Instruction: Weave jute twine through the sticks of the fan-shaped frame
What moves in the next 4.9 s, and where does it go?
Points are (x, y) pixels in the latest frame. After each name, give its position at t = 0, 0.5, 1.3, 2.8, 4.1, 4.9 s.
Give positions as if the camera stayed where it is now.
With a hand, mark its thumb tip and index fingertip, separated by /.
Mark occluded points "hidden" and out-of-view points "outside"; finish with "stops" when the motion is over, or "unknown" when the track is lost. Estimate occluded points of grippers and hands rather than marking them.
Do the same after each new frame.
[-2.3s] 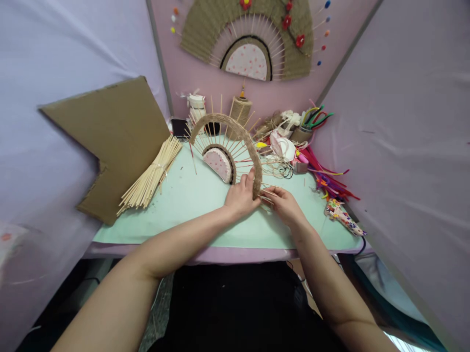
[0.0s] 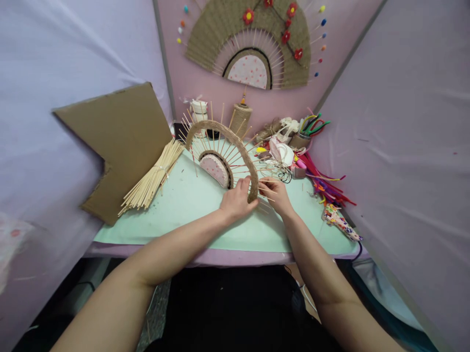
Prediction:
fan-shaped frame of sticks and jute: (224, 158) (224, 159) (224, 159) (222, 159) (231, 162) (233, 167)
loose strand of jute twine: (268, 176) (273, 188) (270, 172) (262, 171) (264, 176) (270, 174)
left hand: (256, 199)/(250, 177) (256, 197)/(249, 177) (255, 197)/(249, 176) (250, 185)/(247, 180) (252, 189)/(248, 186) (252, 186)/(246, 188)
right hand: (257, 183)/(257, 185) (278, 199)/(280, 195) (256, 178)/(257, 177) (255, 171)/(259, 166) (258, 175)/(261, 173) (277, 185)/(273, 183)

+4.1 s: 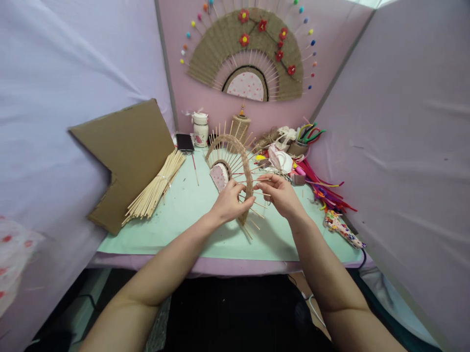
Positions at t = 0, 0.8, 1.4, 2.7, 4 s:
loose strand of jute twine: (263, 184) (269, 182) (261, 178) (252, 179) (256, 174)
left hand: (252, 197)/(248, 194) (252, 194)/(246, 196) (251, 196)/(246, 198) (247, 187)/(240, 186) (245, 186)/(236, 188)
right hand: (257, 183)/(260, 181) (276, 192)/(272, 191) (262, 177)/(263, 180) (251, 176)/(253, 181) (254, 176)/(258, 172)

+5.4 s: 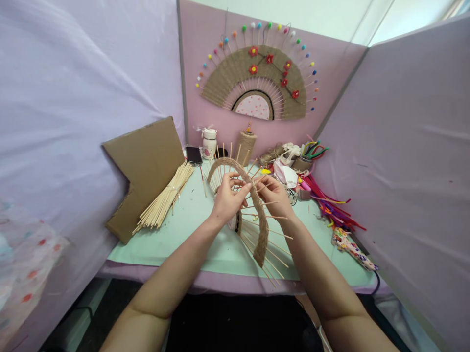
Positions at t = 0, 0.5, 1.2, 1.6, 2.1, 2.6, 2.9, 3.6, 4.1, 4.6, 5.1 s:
loose strand of jute twine: (258, 184) (269, 189) (271, 187) (255, 178) (254, 180) (255, 182) (253, 181) (268, 186) (262, 187) stops
left hand: (250, 185)/(239, 176) (251, 187)/(242, 177) (252, 189)/(243, 178) (249, 189)/(241, 177) (257, 197)/(241, 179) (247, 193)/(238, 172) (242, 187)/(242, 177) (249, 189)/(242, 179) stops
right hand: (255, 182)/(257, 187) (262, 176)/(267, 178) (259, 165)/(262, 169) (248, 175)/(249, 181) (245, 182)/(248, 185) (246, 182)/(247, 189) (246, 181)/(249, 187) (265, 166)/(265, 162) (249, 158)/(246, 151) (245, 158)/(245, 153) (242, 156)/(244, 149)

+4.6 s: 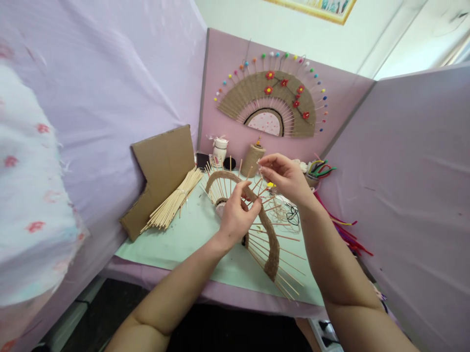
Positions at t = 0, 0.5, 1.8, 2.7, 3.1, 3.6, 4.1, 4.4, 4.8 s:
fan-shaped frame of sticks and jute: (246, 217) (246, 218) (245, 217) (247, 218) (247, 219) (246, 216) (231, 226) (230, 223) (229, 218)
loose strand of jute twine: (275, 201) (274, 202) (250, 181) (279, 213) (282, 213) (278, 210) (262, 209) (266, 208) (268, 209)
left hand: (258, 200)/(251, 183) (259, 201)/(247, 184) (256, 201)/(243, 185) (237, 197)/(249, 183) (234, 195)/(228, 180) (229, 176)/(232, 165) (234, 180)/(240, 177) (232, 177)/(237, 174) (236, 170)/(234, 170)
right hand: (261, 170)/(261, 165) (258, 168)/(260, 162) (244, 179)/(247, 179) (243, 193)/(243, 191) (242, 195)/(243, 195) (240, 192)/(240, 194) (239, 178)/(242, 183) (237, 172)/(239, 176) (232, 171)/(237, 177)

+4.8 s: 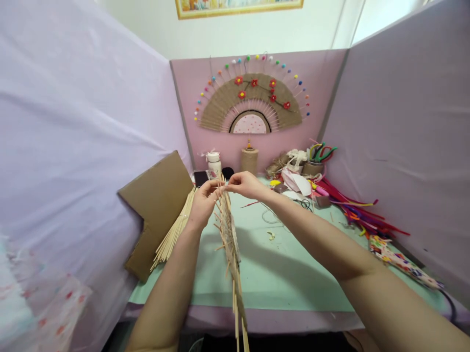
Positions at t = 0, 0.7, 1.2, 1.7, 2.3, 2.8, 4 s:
loose strand of jute twine: (270, 215) (274, 200) (272, 210) (270, 214) (272, 210) (268, 208) (262, 216)
left hand: (224, 186)/(224, 185) (233, 188)/(229, 187) (235, 188)/(230, 186) (232, 182)/(229, 185) (233, 185)/(230, 186) (235, 187)/(230, 186) unknown
right hand: (223, 187)/(231, 190) (234, 162)/(234, 163) (244, 174)/(245, 176) (246, 184)/(247, 187) (241, 167)/(240, 168) (244, 172)/(243, 172) (239, 186)/(239, 184)

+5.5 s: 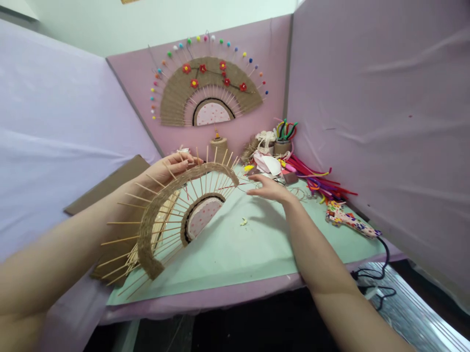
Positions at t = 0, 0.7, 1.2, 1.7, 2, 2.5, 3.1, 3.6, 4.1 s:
fan-shaped frame of sticks and jute: (187, 204) (204, 212) (203, 214) (204, 194) (207, 195) (209, 198) stops
loose strand of jute twine: (268, 193) (268, 193) (287, 198) (287, 196) (288, 196) (290, 196) stops
left hand: (191, 162)/(190, 161) (206, 174)/(210, 171) (211, 187)/(202, 158) (200, 176)/(198, 173) (201, 175)/(199, 169) (228, 155)/(231, 154) (237, 168)/(243, 168) (237, 172)/(239, 177) (238, 173)/(239, 178)
right hand: (248, 193)/(248, 180) (240, 181)/(245, 186) (237, 185)/(243, 190) (242, 181)/(247, 185) (247, 183)/(250, 180) (247, 184)/(250, 182) (245, 183)/(249, 183) (250, 180)/(252, 179) (262, 167)/(261, 169)

